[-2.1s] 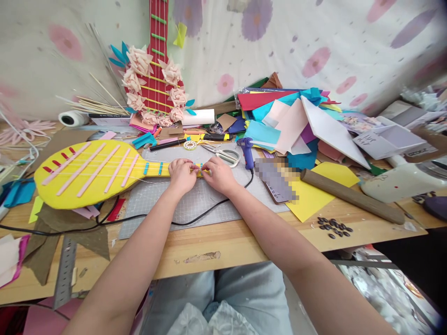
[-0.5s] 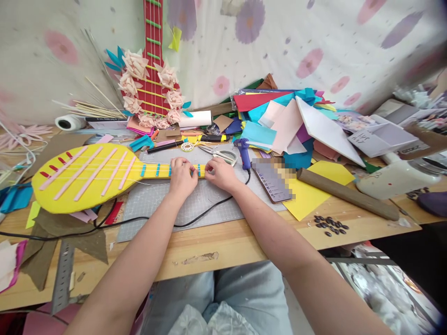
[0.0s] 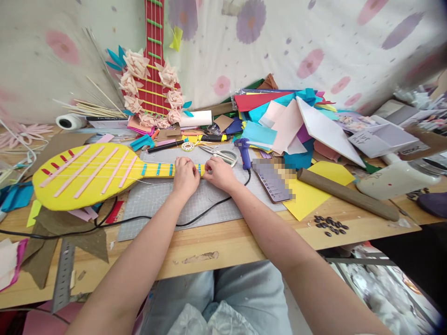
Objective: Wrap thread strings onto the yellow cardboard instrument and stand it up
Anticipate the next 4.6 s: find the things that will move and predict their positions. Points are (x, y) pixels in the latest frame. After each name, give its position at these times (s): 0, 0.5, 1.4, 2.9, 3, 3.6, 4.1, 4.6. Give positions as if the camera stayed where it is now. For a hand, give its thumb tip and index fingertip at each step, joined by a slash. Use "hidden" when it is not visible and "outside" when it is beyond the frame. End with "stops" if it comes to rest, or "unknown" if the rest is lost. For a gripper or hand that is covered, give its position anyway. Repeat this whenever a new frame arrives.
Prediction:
yellow cardboard instrument: (103, 175) (100, 175) (100, 174) (97, 177) stops
white-handled scissors: (220, 154) (220, 154) (220, 154) (222, 176) (221, 177) (218, 177) (215, 162) (213, 161)
left hand: (195, 170)/(196, 173) (194, 170)/(194, 172) (194, 170)/(195, 168) (192, 164)/(191, 166) (191, 165)/(191, 166) (192, 165)/(192, 166) (192, 168)/(194, 168) (185, 178)/(192, 149)
right hand: (208, 171)/(208, 171) (200, 171)/(200, 169) (200, 167)/(198, 170) (218, 185)/(230, 171) (217, 186)/(230, 173) (214, 183)/(225, 172) (215, 167)/(223, 160) (215, 164)/(220, 158)

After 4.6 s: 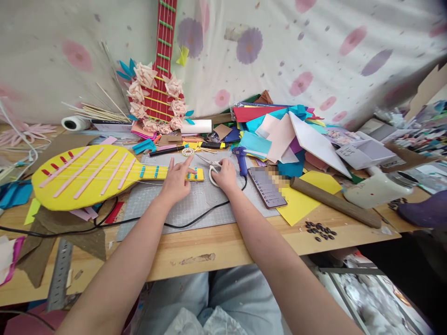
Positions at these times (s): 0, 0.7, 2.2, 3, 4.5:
left hand: (185, 182)/(194, 155) (188, 183)/(191, 158) (192, 182)/(195, 165) (189, 183)/(194, 160) (162, 168)/(170, 167)
right hand: (214, 170)/(219, 164) (214, 170)/(219, 164) (214, 167)/(219, 163) (221, 170)/(219, 164) (207, 184)/(206, 178)

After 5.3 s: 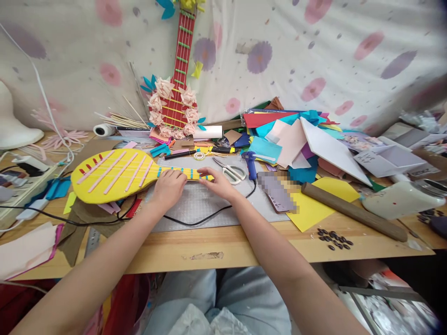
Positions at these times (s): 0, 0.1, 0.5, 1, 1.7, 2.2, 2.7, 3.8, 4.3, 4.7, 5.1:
left hand: (185, 180)/(185, 183) (188, 179)/(188, 181) (193, 184)/(191, 167) (193, 181)/(193, 165) (197, 182)/(198, 170) (203, 180)/(204, 182) (205, 180)/(204, 182) (206, 178)/(205, 180) (197, 178)/(198, 168) (195, 180)/(197, 167) (192, 181)/(196, 167)
right hand: (200, 179)/(197, 173) (195, 183)/(192, 173) (203, 175)/(206, 179) (214, 178)/(215, 181) (213, 182)/(212, 185) (212, 182)/(213, 185) (213, 181)/(214, 184) (215, 176)/(214, 179) stops

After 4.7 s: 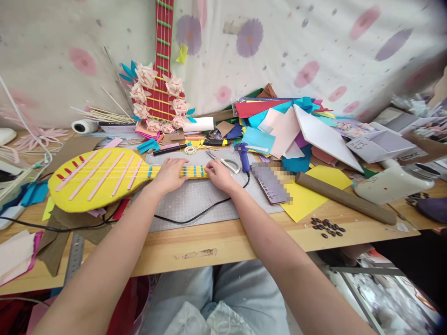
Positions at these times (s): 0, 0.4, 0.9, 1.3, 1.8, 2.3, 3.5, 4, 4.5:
left hand: (186, 177)/(188, 162) (184, 177)/(187, 162) (187, 175)/(190, 162) (194, 172)/(195, 161) (191, 179)/(194, 167) (189, 178)/(197, 165) (197, 177)/(192, 167) (197, 174)/(195, 167) (193, 173)/(189, 165)
right hand: (206, 169)/(206, 171) (206, 169)/(205, 172) (203, 169)/(205, 172) (205, 168)/(205, 171) (204, 170)/(204, 173) (204, 170)/(204, 173) (196, 172)/(200, 177) (196, 172)/(197, 174) (195, 168)/(195, 171)

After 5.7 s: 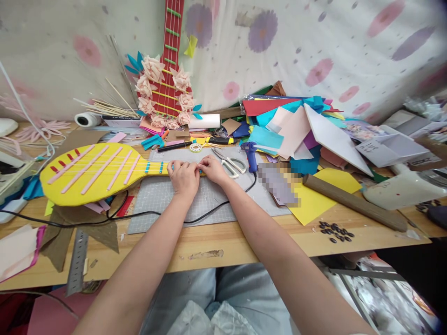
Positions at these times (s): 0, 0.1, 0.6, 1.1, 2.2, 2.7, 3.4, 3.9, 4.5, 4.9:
right hand: (198, 165)/(198, 168) (198, 165)/(198, 168) (202, 169)/(198, 169) (202, 171)/(200, 173) (201, 169)/(201, 171) (209, 170)/(208, 172) (203, 169)/(203, 170) (205, 168)/(204, 169) (205, 169)/(205, 170) (209, 170)/(211, 171)

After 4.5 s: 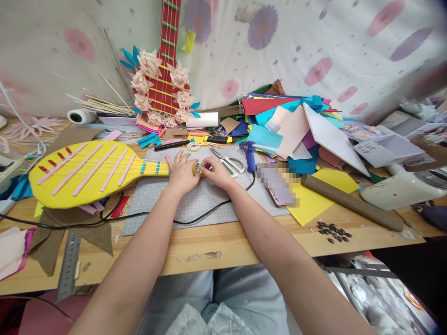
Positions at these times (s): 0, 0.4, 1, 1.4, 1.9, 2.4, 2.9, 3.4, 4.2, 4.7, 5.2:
left hand: (200, 171)/(199, 165) (200, 171)/(200, 166) (200, 171)/(200, 166) (192, 168)/(192, 162) (186, 169)/(187, 170) (191, 175)/(191, 168) (190, 177)/(191, 171) (197, 172)/(192, 168) stops

